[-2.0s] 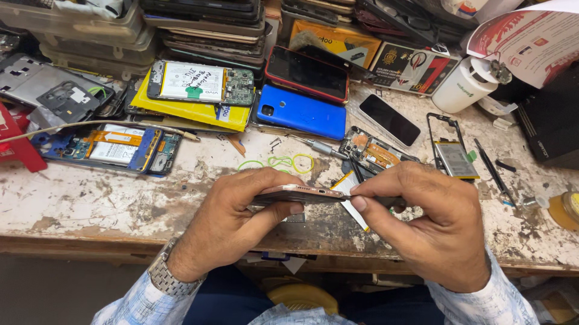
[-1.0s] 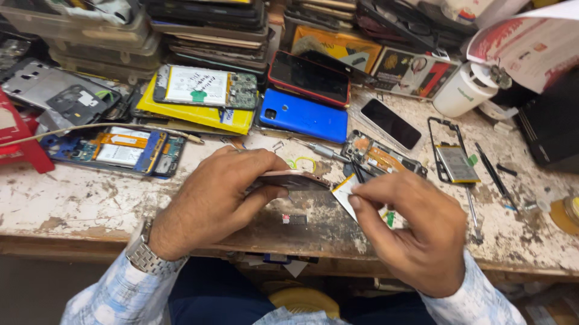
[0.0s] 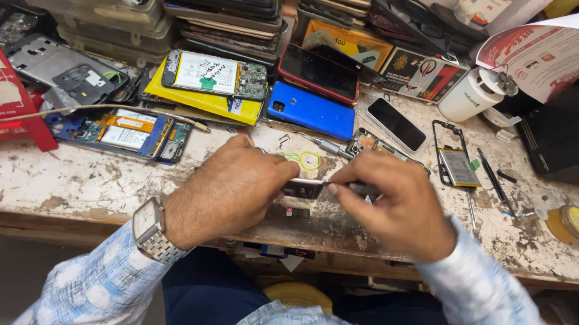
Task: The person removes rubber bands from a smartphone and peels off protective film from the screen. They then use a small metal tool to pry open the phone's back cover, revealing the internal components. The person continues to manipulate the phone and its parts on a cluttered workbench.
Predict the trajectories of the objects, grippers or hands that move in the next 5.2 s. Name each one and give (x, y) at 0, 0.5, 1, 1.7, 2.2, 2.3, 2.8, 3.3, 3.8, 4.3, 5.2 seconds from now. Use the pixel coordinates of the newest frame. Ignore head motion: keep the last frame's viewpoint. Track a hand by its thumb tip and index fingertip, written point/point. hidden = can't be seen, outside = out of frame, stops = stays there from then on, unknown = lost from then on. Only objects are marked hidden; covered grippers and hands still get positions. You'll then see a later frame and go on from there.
smartphone with printed screen film: (282, 185) (270, 182) (288, 133) (248, 151) (247, 152) (247, 154) (244, 159) (245, 156) (234, 143) (247, 143) (262, 150)
rose-gold phone back cover: (287, 180) (276, 174) (293, 127) hidden hidden hidden hidden hidden hidden hidden (272, 148)
flat metal pry tool: (357, 188) (365, 185) (373, 183) (352, 184) (339, 186) (339, 186) (332, 180) (326, 175) (320, 169) (330, 175) (348, 185)
left hand: (270, 194)/(280, 184) (260, 191)/(270, 178) (288, 134)/(255, 46) (236, 140)/(229, 115) (240, 146)/(228, 122) (241, 148)/(227, 124) (246, 152)/(220, 123) (251, 152)/(223, 122) (226, 131)/(217, 109) (242, 130)/(227, 110) (283, 160)/(253, 110)
right hand: (335, 191)/(337, 183) (319, 187)/(317, 175) (339, 167)/(355, 168) (338, 176)/(344, 174) (325, 186)/(327, 179) (323, 187)/(325, 180) (313, 188)/(316, 187) (310, 186)/(317, 181) (320, 177)/(324, 167) (311, 188)/(307, 165) (305, 202)/(300, 175)

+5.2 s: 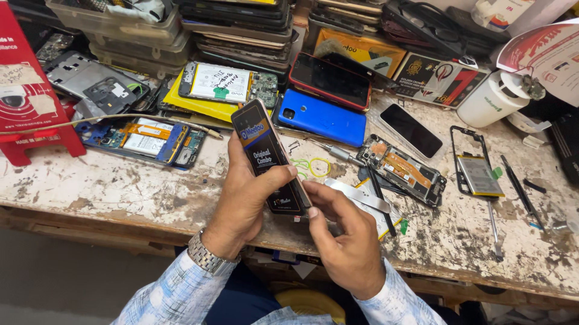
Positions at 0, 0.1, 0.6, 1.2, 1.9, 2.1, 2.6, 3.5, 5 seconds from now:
smartphone with printed screen film: (271, 160) (271, 159) (271, 162) (285, 161) (287, 161) (288, 162) (287, 158) (285, 161) (261, 171)
rose-gold phone back cover: (280, 158) (281, 157) (283, 159) hidden hidden hidden (310, 161) (310, 164) (294, 172)
left hand: (290, 170)/(262, 122) (293, 170)/(261, 119) (297, 178)/(263, 116) (323, 176)/(267, 111) (322, 183)/(266, 108) (313, 187)/(262, 112) (315, 179)/(265, 107) (310, 176)/(277, 108) (266, 201)/(263, 119)
right hand: (313, 211)/(308, 184) (313, 212)/(309, 184) (314, 211)/(311, 187) (313, 153)/(306, 107) (318, 138)/(310, 108) (319, 123)/(312, 113) (315, 119)/(302, 98) (316, 117)/(305, 103) (315, 155)/(323, 133)

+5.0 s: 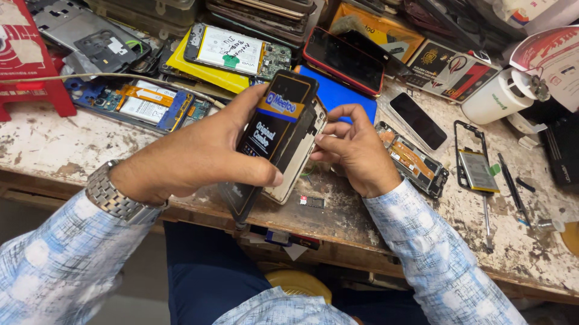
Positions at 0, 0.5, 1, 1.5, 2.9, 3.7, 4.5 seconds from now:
smartphone with printed screen film: (267, 144) (239, 130) (255, 154) (231, 164) stops
rose-gold phone back cover: (295, 152) (335, 148) (351, 152) (337, 157) (293, 159) (282, 146) (294, 168)
left hand: (273, 174)/(273, 90) (253, 159)/(242, 73) (272, 185)/(277, 117) (270, 145)/(275, 124) (272, 178)/(270, 173) (264, 169)/(262, 161) (273, 180)/(273, 172)
right hand: (319, 136)/(329, 116) (367, 145)/(382, 121) (391, 158)/(410, 132) (370, 170)/(394, 140) (358, 207)/(361, 195) (305, 189)/(309, 184) (319, 192)/(313, 182)

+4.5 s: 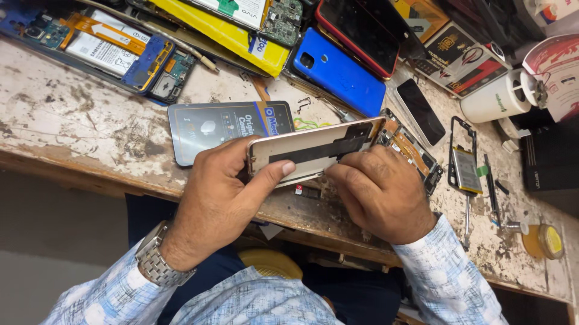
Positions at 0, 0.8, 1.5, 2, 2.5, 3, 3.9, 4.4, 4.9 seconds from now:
right hand: (334, 178)/(332, 168) (335, 184)/(329, 177) (337, 182)/(339, 174) (353, 179)/(356, 171) (340, 181)/(341, 174) (338, 182)/(328, 174) (334, 185)/(326, 174) stops

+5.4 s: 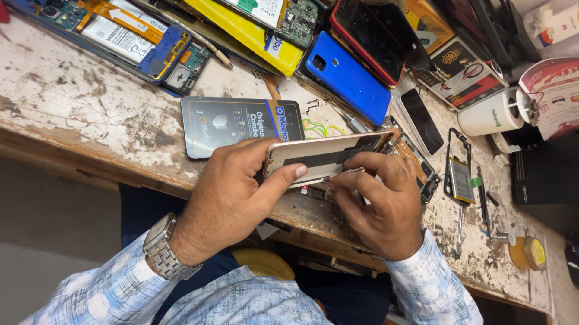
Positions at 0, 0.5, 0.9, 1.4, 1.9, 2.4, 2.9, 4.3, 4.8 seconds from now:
right hand: (336, 186)/(338, 178) (335, 188)/(330, 177) (339, 187)/(328, 172) (335, 190)/(329, 174) (333, 186)/(330, 176) (330, 183)/(331, 175) (330, 189)/(328, 178) (330, 186)/(328, 179) (325, 190)/(316, 179)

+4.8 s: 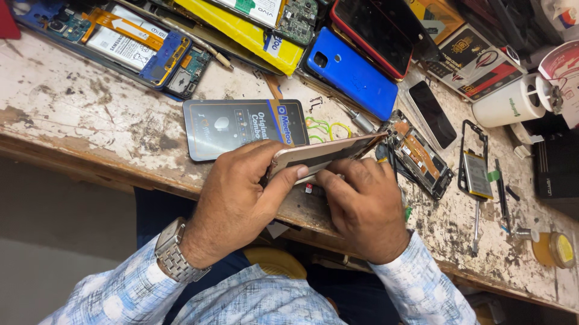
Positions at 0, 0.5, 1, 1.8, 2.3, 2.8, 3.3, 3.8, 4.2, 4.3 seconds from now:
rose-gold phone back cover: (325, 158) (327, 159) (326, 159) (333, 160) (336, 157) (333, 161) (327, 163) (334, 163) (331, 169) (332, 169)
right hand: (331, 187)/(321, 176) (333, 185)/(330, 178) (330, 187)/(320, 176) (367, 200)/(362, 191) (357, 201)/(362, 194) (332, 192)/(333, 179) (333, 191)/(331, 183) (341, 195)/(340, 185) (395, 164)/(406, 156) (398, 163)/(401, 155)

